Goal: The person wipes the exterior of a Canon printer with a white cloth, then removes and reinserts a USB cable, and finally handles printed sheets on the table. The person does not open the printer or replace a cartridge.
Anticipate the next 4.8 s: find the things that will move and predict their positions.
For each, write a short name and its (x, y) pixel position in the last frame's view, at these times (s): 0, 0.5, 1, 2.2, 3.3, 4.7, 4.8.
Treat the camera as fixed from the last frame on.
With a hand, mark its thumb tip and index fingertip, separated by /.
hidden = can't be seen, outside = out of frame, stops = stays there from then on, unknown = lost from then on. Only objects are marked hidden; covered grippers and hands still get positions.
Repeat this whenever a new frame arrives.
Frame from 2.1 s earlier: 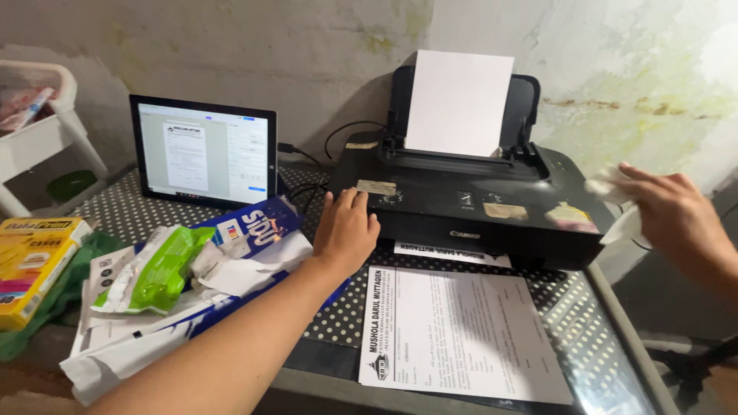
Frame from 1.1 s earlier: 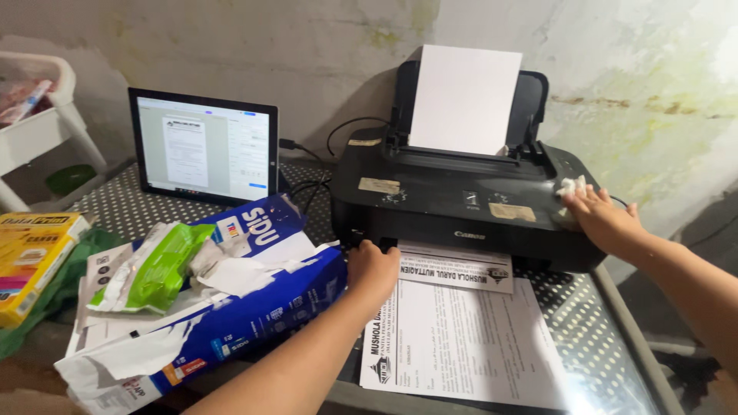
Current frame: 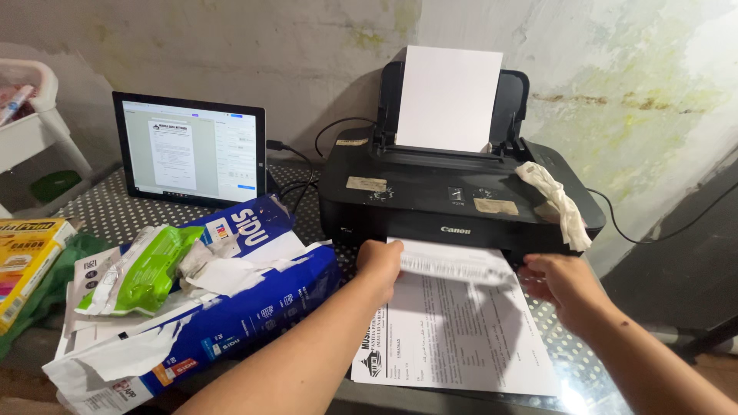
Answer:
printed letter sheets: (452, 337) (452, 337) (452, 337) (451, 353) (601, 113) (314, 196) (303, 196)
printed letter sheet: (450, 264) (451, 266) (450, 275) (450, 297) (431, 270) (388, 316) (382, 312)
left hand: (400, 244)/(404, 253) (405, 262)/(409, 258) (401, 279)/(390, 264) (397, 290)/(397, 293) (431, 214)/(425, 216) (302, 210)/(302, 191) (285, 209)/(284, 187)
right hand: (534, 258)/(522, 260) (519, 255)/(509, 260) (524, 263)/(512, 270) (511, 330)/(529, 300) (654, 164)/(655, 154) (395, 375)/(396, 298) (377, 377)/(386, 298)

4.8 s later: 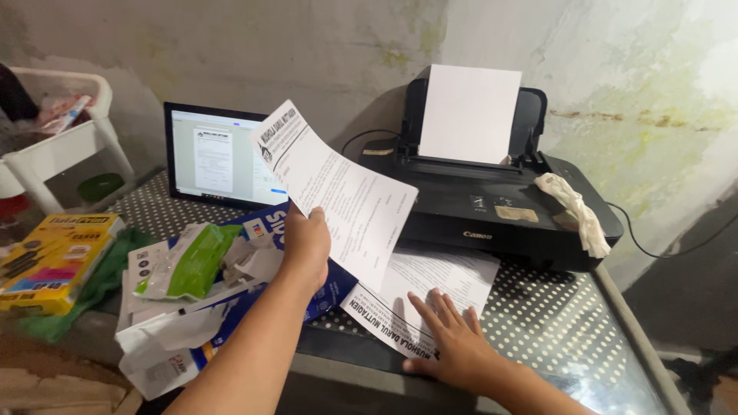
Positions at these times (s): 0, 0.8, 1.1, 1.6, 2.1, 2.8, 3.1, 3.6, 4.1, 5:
printed letter sheets: (340, 196) (288, 202) (317, 158) (317, 153) (377, 124) (461, 209) (459, 194) (463, 195) (461, 202) (466, 318)
printed letter sheet: (420, 296) (427, 321) (338, 258) (344, 251) (384, 233) (457, 220) (455, 205) (461, 201) (459, 205) (467, 317)
left hand: (321, 209)/(319, 189) (271, 220)/(274, 204) (310, 231)/(318, 216) (335, 238)/(331, 215) (346, 214)/(359, 199) (419, 202)/(409, 192) (413, 196)/(400, 187) (417, 204)/(401, 195) (414, 222)/(405, 210) (379, 309)/(379, 274)
right hand: (402, 370)/(410, 296) (381, 284)/(384, 229) (356, 185)/(353, 170) (374, 161)/(364, 168) (432, 204)/(447, 173) (487, 230)/(490, 219) (484, 219)/(488, 206) (484, 223)/(491, 204) (492, 226)/(499, 212) (485, 268)/(460, 247)

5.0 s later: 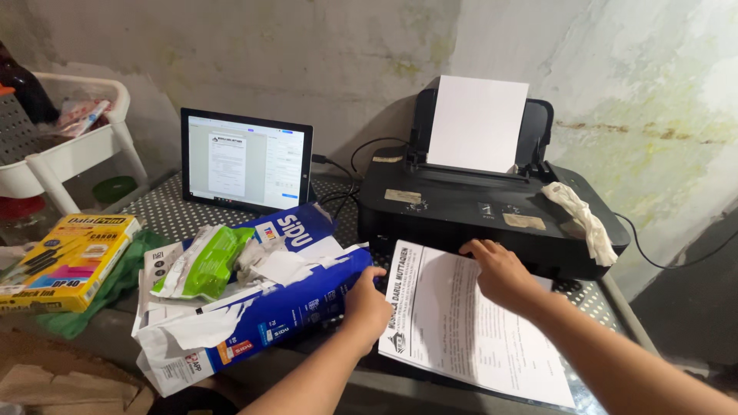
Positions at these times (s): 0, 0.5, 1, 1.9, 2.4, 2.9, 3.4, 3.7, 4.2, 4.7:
white cloth: (581, 219) (581, 219) (560, 196) (475, 172) (406, 155) (436, 174) (484, 181) (407, 168) (509, 182) (494, 219)
printed letter sheets: (470, 320) (465, 316) (453, 311) stops
left hand: (386, 310)/(385, 276) (394, 299)/(399, 288) (414, 270)/(407, 261) (405, 206)/(384, 179) (399, 209)/(374, 180) (401, 207)/(378, 179) (407, 212)/(377, 181) (410, 216)/(375, 180) (418, 232)/(378, 183) (427, 291)/(403, 304)
right hand: (489, 271)/(465, 251) (471, 314)/(478, 288) (540, 231)/(542, 214) (470, 173)/(480, 177) (387, 162)/(403, 169) (458, 179)/(445, 179) (455, 176)/(473, 189) (420, 180)/(406, 171) (525, 200)/(515, 194) (501, 225)/(487, 225)

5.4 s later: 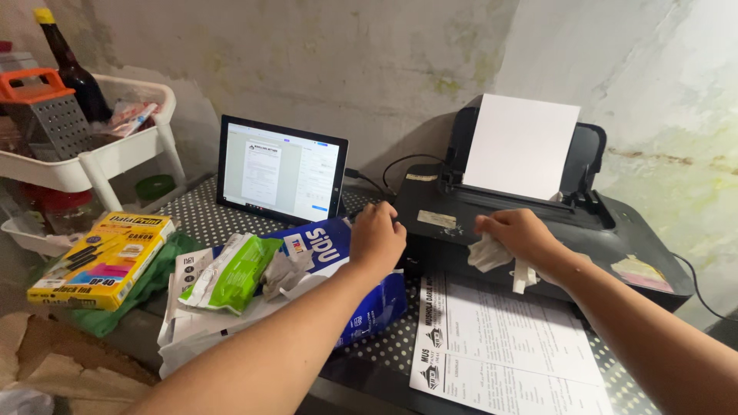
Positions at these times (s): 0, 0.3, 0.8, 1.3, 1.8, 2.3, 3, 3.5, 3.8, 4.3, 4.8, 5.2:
white cloth: (496, 256) (466, 245) (510, 231) (658, 256) (651, 255) (651, 250) (652, 259) (653, 281) (615, 303) (492, 270) (392, 221) (352, 198)
black USB cable: (377, 188) (377, 188) (377, 188) (377, 188) (377, 188) (377, 188) (377, 188) (377, 188) (377, 188) (377, 188) (377, 188) (358, 175)
left hand: (398, 222)/(393, 214) (377, 215)/(364, 200) (439, 207)/(425, 186) (584, 248)/(568, 211) (593, 242)/(572, 214) (591, 242)/(571, 215) (573, 237)/(556, 206) (558, 240)/(536, 206) (536, 243)/(514, 206) (422, 233)/(401, 208) (338, 213)/(324, 206) (337, 204)/(333, 216)
right hand: (480, 222)/(480, 238) (449, 218)/(446, 220) (515, 202)/(513, 200) (653, 239)/(641, 216) (647, 243)/(640, 243) (649, 232)/(623, 221) (637, 239)/(628, 237) (650, 258)/(630, 235) (611, 272)/(600, 230) (478, 240)/(474, 231) (380, 196)/(387, 191) (347, 180)/(346, 167)

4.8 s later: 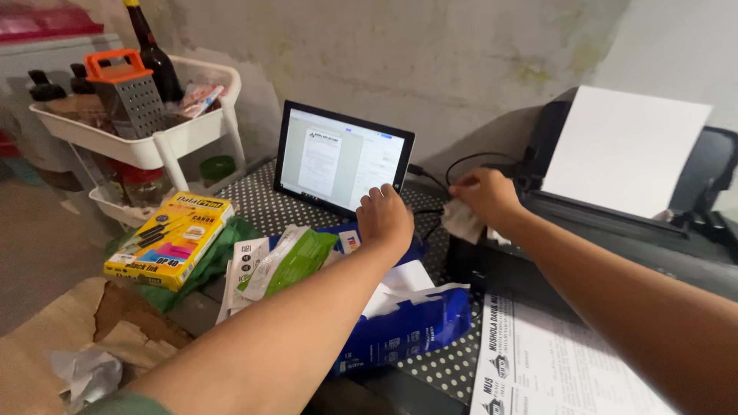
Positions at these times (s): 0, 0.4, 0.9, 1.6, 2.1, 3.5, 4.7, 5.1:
white cloth: (464, 220) (420, 191) (416, 192) (437, 182) (514, 136) (683, 274) (564, 225) (553, 202)
black USB cable: (436, 182) (425, 167) (418, 169) (444, 160) (527, 161) (576, 245) (520, 324) (510, 329)
left hand: (405, 206)/(390, 198) (403, 197)/(397, 208) (395, 194)/(395, 207) (395, 194)/(395, 208) (440, 235)/(422, 227) (493, 179)/(514, 189) (577, 239)/(573, 237) (587, 261)/(578, 260)
right hand: (453, 191)/(460, 186) (416, 172)/(416, 157) (413, 171)/(409, 160) (445, 160)/(444, 135) (546, 108)/(555, 78) (711, 253)/(687, 249) (601, 199)/(571, 201) (541, 180)/(528, 193)

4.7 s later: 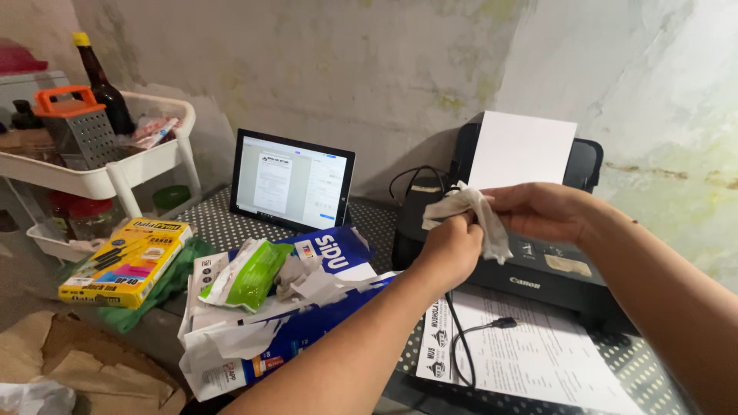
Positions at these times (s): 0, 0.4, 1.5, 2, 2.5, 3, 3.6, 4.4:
white cloth: (473, 216) (467, 199) (441, 199) (419, 198) (424, 198) (452, 192) (480, 211) (510, 190)
black USB cable: (452, 305) (444, 311) (444, 283) (459, 282) (453, 290) (460, 241) (436, 257) (563, 270)
left hand: (478, 224)/(479, 225) (485, 239)/(482, 241) (452, 203)/(451, 218) (455, 218)/(452, 236) (449, 236)/(442, 255) (416, 223)/(424, 240) (458, 170)/(465, 174) (494, 151)/(515, 157)
right hand: (495, 192)/(477, 196) (456, 182)/(447, 193) (447, 200)/(438, 198) (416, 183)/(417, 190) (418, 178)/(422, 190) (456, 171)/(455, 183) (489, 190)/(477, 206) (524, 167)/(509, 180)

